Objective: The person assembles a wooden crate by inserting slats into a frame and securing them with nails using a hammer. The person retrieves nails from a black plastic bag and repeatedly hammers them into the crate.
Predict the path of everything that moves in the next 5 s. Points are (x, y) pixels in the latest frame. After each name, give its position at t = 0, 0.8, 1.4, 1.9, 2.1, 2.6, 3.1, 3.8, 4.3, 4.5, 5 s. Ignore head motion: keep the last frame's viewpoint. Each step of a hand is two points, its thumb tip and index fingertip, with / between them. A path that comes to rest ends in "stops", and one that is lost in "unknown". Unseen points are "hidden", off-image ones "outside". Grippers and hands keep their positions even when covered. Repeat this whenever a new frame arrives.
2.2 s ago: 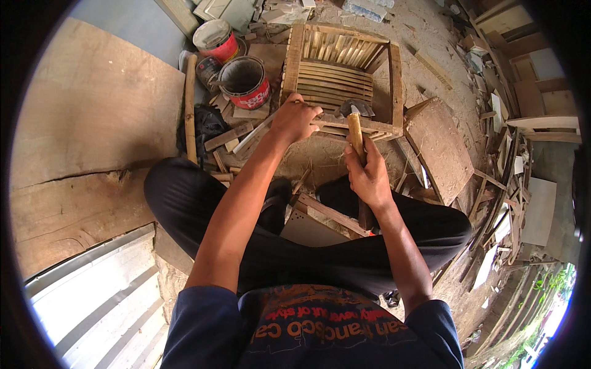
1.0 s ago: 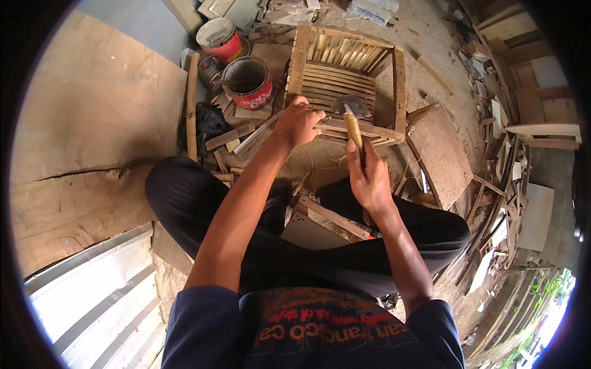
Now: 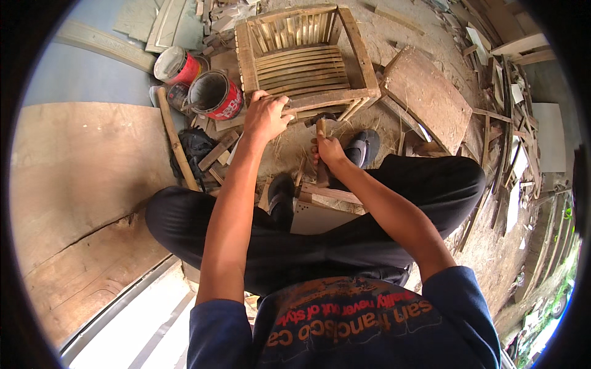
claw hammer with wooden handle: (321, 143) (319, 140) (320, 137) (315, 141) (311, 142) (320, 156) (331, 130) (339, 103) (324, 127) (324, 130) (348, 104)
right hand: (317, 130)/(312, 143) (314, 126)/(308, 137) (312, 125)/(309, 136) (314, 128)/(305, 137) (310, 130)/(301, 139) (314, 152)/(311, 159) (323, 136)/(324, 134) (327, 117)/(331, 115) (322, 138)/(332, 141) (320, 141)/(330, 143) (329, 121)/(332, 116)

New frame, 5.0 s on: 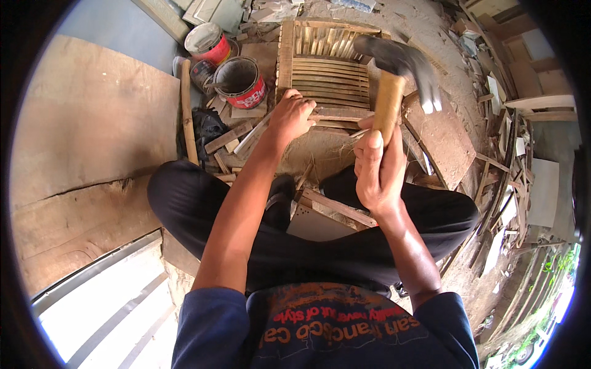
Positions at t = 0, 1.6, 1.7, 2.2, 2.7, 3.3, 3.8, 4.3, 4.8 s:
claw hammer with wooden handle: (384, 125) (350, 142) (346, 146) (351, 146) (345, 145) (356, 137) (350, 138) (352, 141) (351, 143)
right hand: (365, 135)/(365, 132) (344, 156)/(348, 162) (345, 157)/(349, 163) (348, 160)/(346, 173) (347, 153)/(344, 165) (355, 149)/(351, 162) (350, 152)/(349, 162) stops

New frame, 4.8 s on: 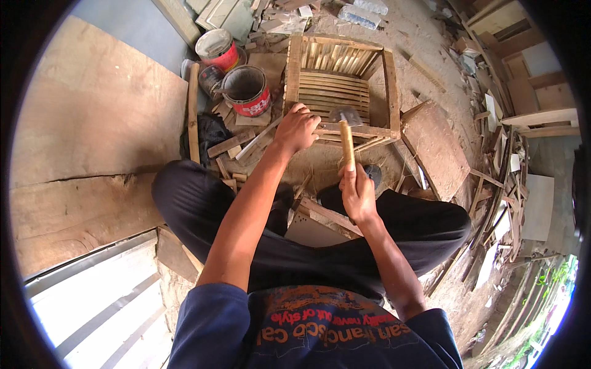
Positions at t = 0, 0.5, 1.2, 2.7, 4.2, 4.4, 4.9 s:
claw hammer with wooden handle: (349, 154) (353, 154) (338, 158) (336, 160) (343, 197) (344, 198) (349, 194)
left hand: (318, 136)/(315, 124) (314, 139)/(311, 124) (308, 138)/(306, 124) (312, 139)/(308, 126) (311, 134)/(305, 117) (311, 135)/(305, 112) (308, 131)/(309, 108)
right hand: (351, 164)/(344, 175) (351, 166)/(344, 179) (342, 170)/(334, 179) (333, 173)/(339, 182) (341, 205)/(352, 207) (342, 206)/(352, 206) (346, 204)/(354, 204)

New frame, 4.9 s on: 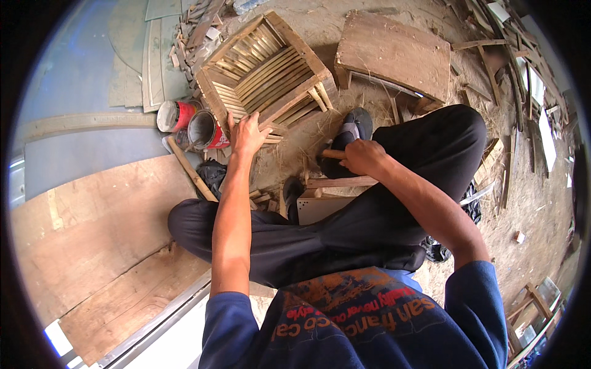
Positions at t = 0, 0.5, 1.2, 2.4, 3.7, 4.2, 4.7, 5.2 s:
slatted wooden crate: (266, 77) (267, 79) (266, 76) (212, 60) (270, 71) (265, 75) stops
claw hammer with wooden handle: (340, 155) (341, 155) (343, 157) (291, 30) (284, 89) (312, 74) (311, 79) (304, 79)
left hand: (269, 127)/(256, 110) (268, 131)/(254, 118) (296, 102)/(276, 90) (178, 97)/(181, 102) (268, 121)/(281, 119) (268, 102)/(267, 107) (264, 101)/(267, 109) (304, 117)/(289, 115)
right hand: (341, 166)/(353, 160) (342, 166)/(351, 159) (344, 165)/(356, 158) (276, 51)/(292, 56) (298, 108)/(303, 99) (326, 90)/(334, 87) (331, 97)/(333, 89) (320, 100)/(326, 87)

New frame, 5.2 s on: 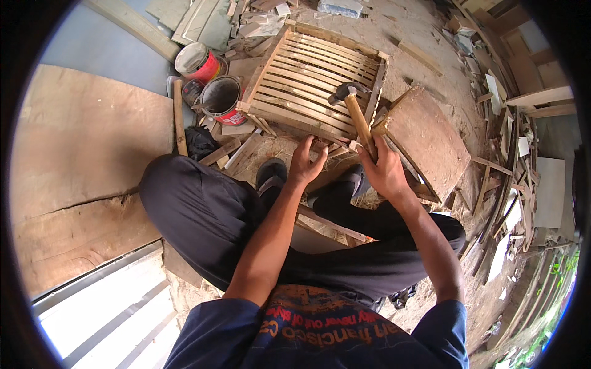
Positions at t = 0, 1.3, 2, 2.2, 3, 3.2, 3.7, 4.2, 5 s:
slatted wooden crate: (314, 86) (312, 86) (314, 86) (314, 85) (313, 89) (315, 91) (316, 84) (314, 88) (314, 109)
claw hammer with wooden handle: (360, 123) (326, 117) (314, 131) (318, 124) (356, 107) (358, 115) (336, 122) (343, 133) (374, 156)
left hand: (326, 148)/(313, 136) (328, 143)/(322, 139) (327, 143)/(320, 135) (328, 143)/(321, 136) (322, 143)/(315, 135) (299, 129)/(306, 128) (300, 120)/(311, 112) (304, 141)/(308, 129) (297, 154)/(314, 139)
right hand: (361, 151)/(371, 142) (332, 142)/(340, 126) (331, 144)/(334, 131) (332, 143)/(338, 129) (355, 130)/(365, 119) (354, 140)/(362, 129) (336, 143)/(344, 133) (338, 148)/(341, 136) (372, 177)/(374, 170)

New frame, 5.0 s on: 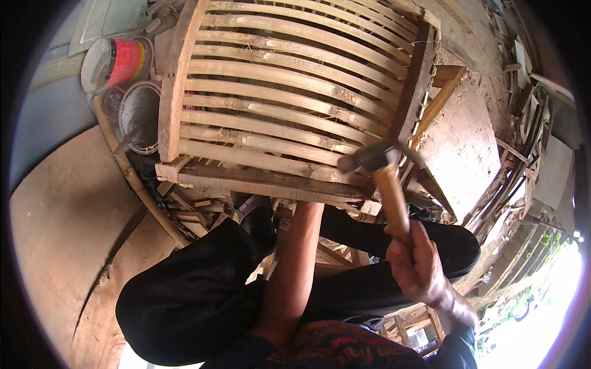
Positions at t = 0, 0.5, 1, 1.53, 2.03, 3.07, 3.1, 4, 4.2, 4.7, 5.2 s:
slatted wooden crate: (291, 97) (289, 97) (285, 90) (289, 66) (289, 58) stops
claw hammer with wooden handle: (393, 205) (395, 203) (390, 233) (350, 254) (429, 296) (413, 282) (406, 277) stops
black plastic bag: hidden hidden hidden hidden hidden (445, 288) (445, 288) (446, 289) (431, 251) (435, 257) (429, 247)
left hand: (276, 165)/(298, 136) (273, 160)/(294, 130) (268, 152)/(287, 113) (276, 126)/(289, 110) (204, 151)/(203, 137) (431, 305)/(432, 304) (426, 301)/(428, 300) (429, 291)/(436, 288) (436, 292)/(443, 287) (449, 288)/(457, 281) (447, 289)/(456, 282)
right hand: (388, 249)/(391, 228) (389, 241)/(392, 223) (392, 240)/(396, 234) (343, 174)/(364, 154) (399, 199)/(415, 187) (400, 263)/(395, 264) (393, 259)/(388, 262) (409, 245)/(412, 245) (395, 208)/(400, 208) (397, 210)/(407, 207) (396, 206)/(400, 201)

